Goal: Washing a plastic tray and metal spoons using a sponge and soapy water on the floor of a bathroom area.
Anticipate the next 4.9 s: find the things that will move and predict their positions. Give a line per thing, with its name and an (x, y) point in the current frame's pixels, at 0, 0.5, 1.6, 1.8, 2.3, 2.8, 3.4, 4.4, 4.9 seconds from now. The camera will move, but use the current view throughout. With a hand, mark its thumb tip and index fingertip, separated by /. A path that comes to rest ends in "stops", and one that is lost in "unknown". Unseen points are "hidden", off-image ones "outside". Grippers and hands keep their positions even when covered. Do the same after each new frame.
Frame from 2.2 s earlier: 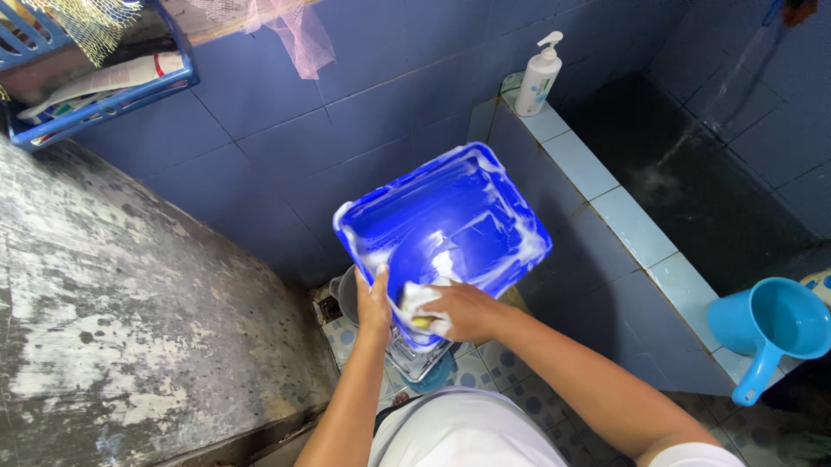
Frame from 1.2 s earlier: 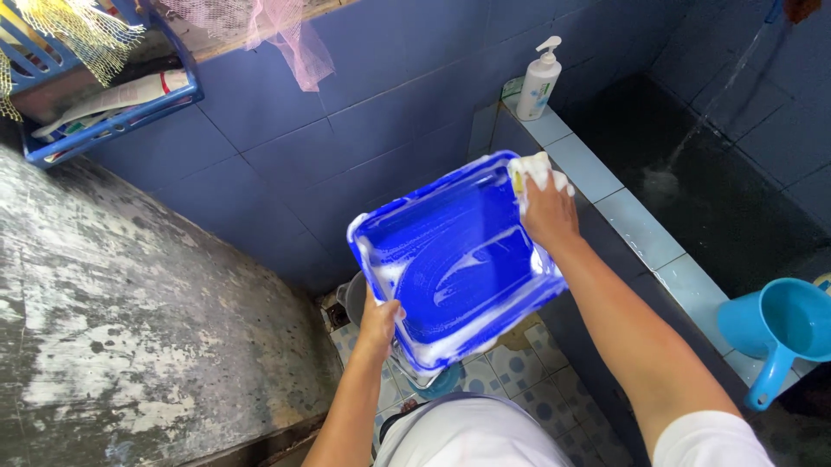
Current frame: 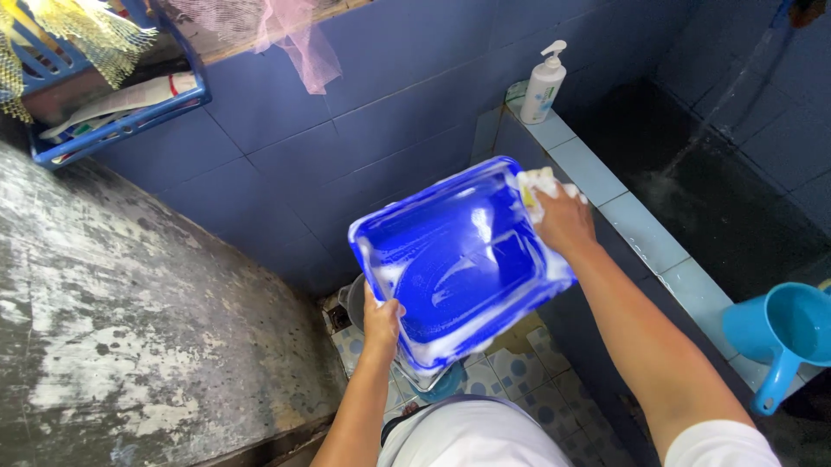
blue plastic tray: (460, 262) (422, 235) (468, 246) (479, 244) (460, 256) (436, 271) (423, 260) (400, 257) (404, 272)
soapy yellow sponge: (536, 189) (501, 261) (398, 252) (386, 264) (400, 265) (466, 230) (518, 233) (455, 230) (430, 283)
left hand: (399, 303)/(379, 268) (395, 294)/(361, 268) (426, 299)/(392, 267) (424, 287)/(414, 270) (439, 301)/(383, 270) (430, 295)/(411, 266) (368, 299)/(386, 289) (311, 290)/(340, 268) (313, 302)/(339, 280)
right hand: (537, 219)/(532, 186) (498, 283)/(501, 267) (405, 267)/(400, 243) (381, 283)/(379, 257) (384, 277)/(389, 253) (438, 236)/(437, 225) (492, 228)/(483, 209) (434, 267)/(446, 226) (430, 318)/(416, 297)

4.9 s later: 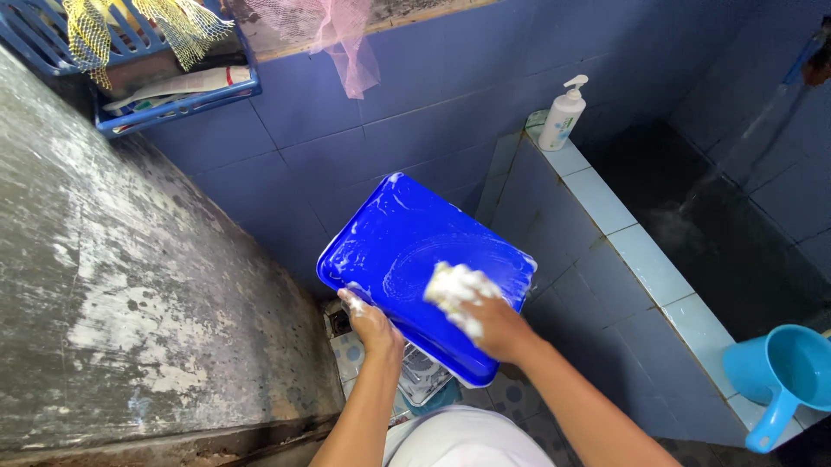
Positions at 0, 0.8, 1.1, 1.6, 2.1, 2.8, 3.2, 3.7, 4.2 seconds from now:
blue plastic tray: (426, 275) (453, 282) (450, 277) (459, 293) (450, 306) (437, 296) (441, 320) (440, 290) (464, 269)
soapy yellow sponge: (453, 287) (448, 244) (431, 263) (439, 232) (452, 230) (473, 223) (448, 261) (485, 236) (513, 202)
left hand: (337, 292)/(363, 275) (370, 283)/(396, 271) (381, 281)/(404, 278) (412, 283)/(420, 300) (407, 284)/(417, 300) (405, 281)/(407, 300) (427, 281)/(430, 276) (429, 285)/(416, 291) (415, 296)/(409, 317)
right hand: (450, 320)/(438, 299) (459, 245)/(456, 223) (441, 297)/(426, 259) (439, 244)/(435, 226) (452, 243)/(447, 228) (471, 239)/(470, 220) (447, 274)/(443, 252) (488, 250)/(478, 224) (505, 211)/(521, 188)

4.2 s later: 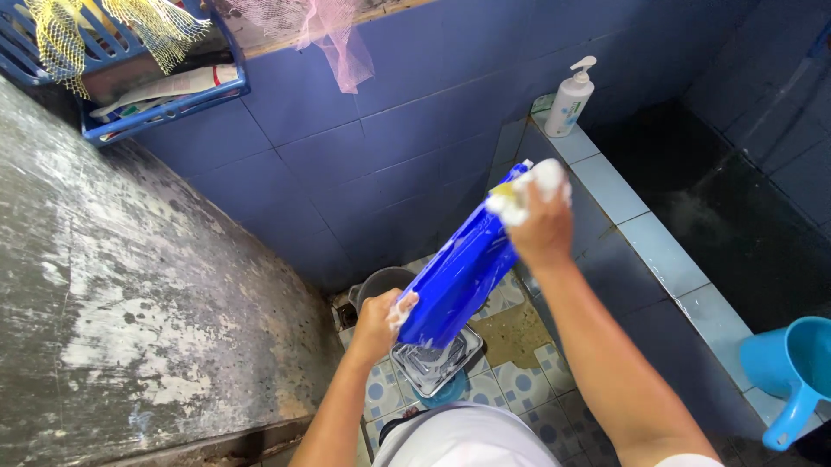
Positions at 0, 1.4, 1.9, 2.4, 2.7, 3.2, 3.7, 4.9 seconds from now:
blue plastic tray: (465, 266) (453, 253) (445, 262) (459, 255) (465, 262) (480, 265) (449, 251) (486, 238)
soapy yellow sponge: (514, 196) (432, 305) (467, 305) (492, 253) (445, 267) (529, 227) (453, 297) (513, 279)
left hand: (415, 295)/(410, 315) (396, 275)/(417, 272) (394, 290)/(416, 280) (406, 290)/(427, 286) (415, 289)/(434, 285) (411, 294)/(433, 291) (388, 283)/(412, 275) (419, 297)/(445, 280)
right hand: (506, 206)/(522, 181) (447, 344)/(435, 324) (474, 335)/(469, 318) (493, 288)/(491, 259) (456, 300)/(453, 274) (528, 239)/(530, 221) (471, 326)/(462, 304) (504, 291)/(512, 270)

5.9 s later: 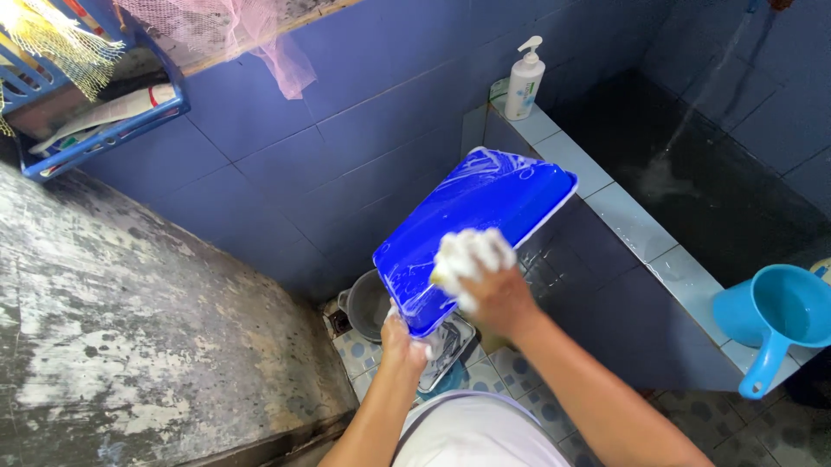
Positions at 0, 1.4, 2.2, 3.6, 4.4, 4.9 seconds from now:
blue plastic tray: (470, 231) (453, 239) (446, 257) (494, 273) (473, 278) (443, 268)
soapy yellow sponge: (454, 266) (500, 270) (547, 258) (405, 261) (474, 196) (534, 236)
left hand: (396, 296)/(412, 285) (468, 298)/(451, 301) (365, 262)/(341, 236) (412, 339)/(405, 279) (382, 329)/(374, 283) (371, 326)/(369, 289)
right hand: (456, 291)/(436, 273) (518, 238)/(483, 231) (533, 247)/(529, 243) (402, 260)/(401, 241) (475, 215)/(477, 205) (534, 246)/(545, 226)

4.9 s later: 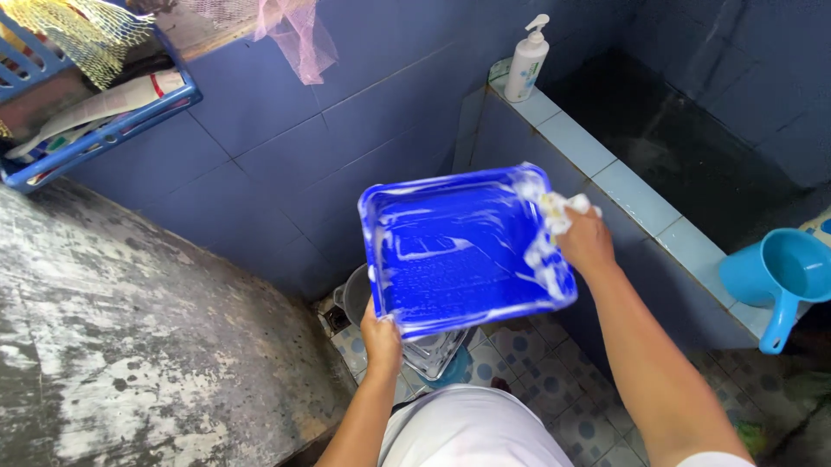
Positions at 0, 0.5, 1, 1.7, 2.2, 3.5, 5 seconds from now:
blue plastic tray: (465, 252) (441, 241) (473, 258) (459, 266) (499, 282) (488, 304) (522, 355)
soapy yellow sponge: (556, 213) (532, 258) (448, 313) (534, 263) (496, 240) (563, 295) (518, 368)
left hand: (396, 318)/(390, 280) (384, 296)/(385, 278) (403, 304)/(406, 290) (392, 314)/(393, 293) (427, 323)/(425, 303) (418, 348)/(421, 344) (459, 361)/(464, 360)
right hand: (557, 223)/(566, 202) (532, 276)/(525, 270) (443, 322)/(432, 314) (529, 282)/(530, 276) (494, 254)/(499, 239) (566, 293)/(561, 279) (525, 381)/(522, 360)

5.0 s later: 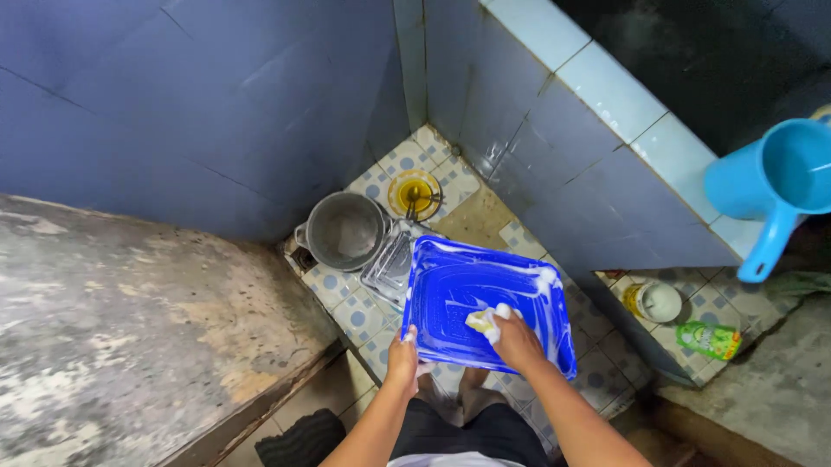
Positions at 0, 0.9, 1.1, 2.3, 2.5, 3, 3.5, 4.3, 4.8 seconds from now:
blue plastic tray: (487, 307) (462, 269) (469, 264) (453, 262) stops
soapy yellow sponge: (486, 323) (494, 279) (496, 272) (478, 258) (481, 261) (489, 266) (503, 283) stops
bunch of metal spoons: (414, 201) (414, 201) (414, 201) (414, 201) (414, 201) (376, 197) (374, 194) (375, 195) (374, 202)
left hand: (413, 327)/(421, 323) (437, 294)/(433, 287) (441, 295)/(434, 287) (411, 265)/(410, 268) (385, 224)/(381, 219) (378, 210)/(367, 206) (384, 189)/(375, 197) (369, 196)/(371, 199) (371, 203)/(374, 209)
right hand: (495, 337)/(489, 312) (504, 277)/(504, 270) (505, 270)/(503, 262) (488, 258)/(488, 247) (491, 259)/(491, 247) (493, 267)/(499, 261) (514, 279)/(505, 274) (517, 280)/(518, 270) (511, 277)/(512, 266)

